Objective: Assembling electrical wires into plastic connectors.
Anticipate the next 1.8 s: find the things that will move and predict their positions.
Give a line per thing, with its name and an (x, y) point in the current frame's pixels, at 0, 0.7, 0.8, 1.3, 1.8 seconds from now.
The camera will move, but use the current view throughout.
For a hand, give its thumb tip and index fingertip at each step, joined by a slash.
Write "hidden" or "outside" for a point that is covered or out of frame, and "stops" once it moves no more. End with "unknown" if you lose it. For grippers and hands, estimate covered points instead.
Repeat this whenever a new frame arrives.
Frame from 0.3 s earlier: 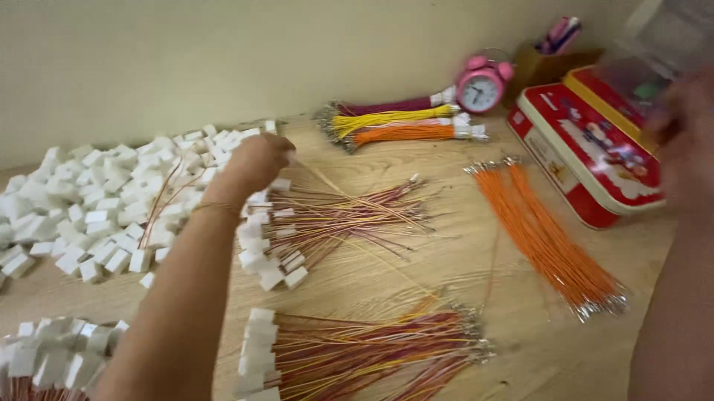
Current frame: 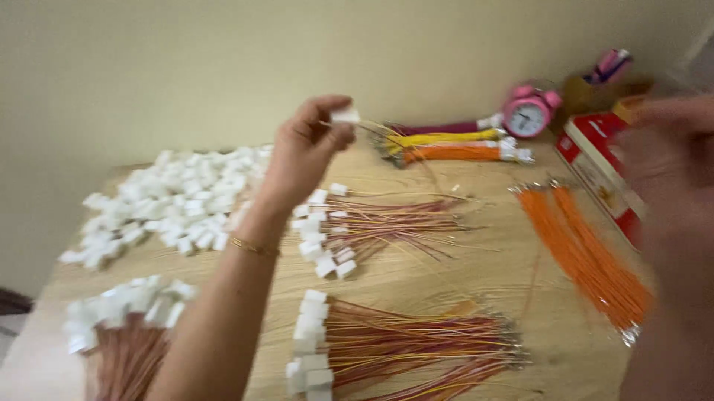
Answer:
white plastic connector with attached wires: (345, 115) (324, 208) (327, 210) (334, 216) (340, 221)
left hand: (349, 132)/(348, 103) (319, 212)/(325, 187) (323, 214)/(332, 195) (326, 222)/(333, 195) (330, 225)/(339, 202)

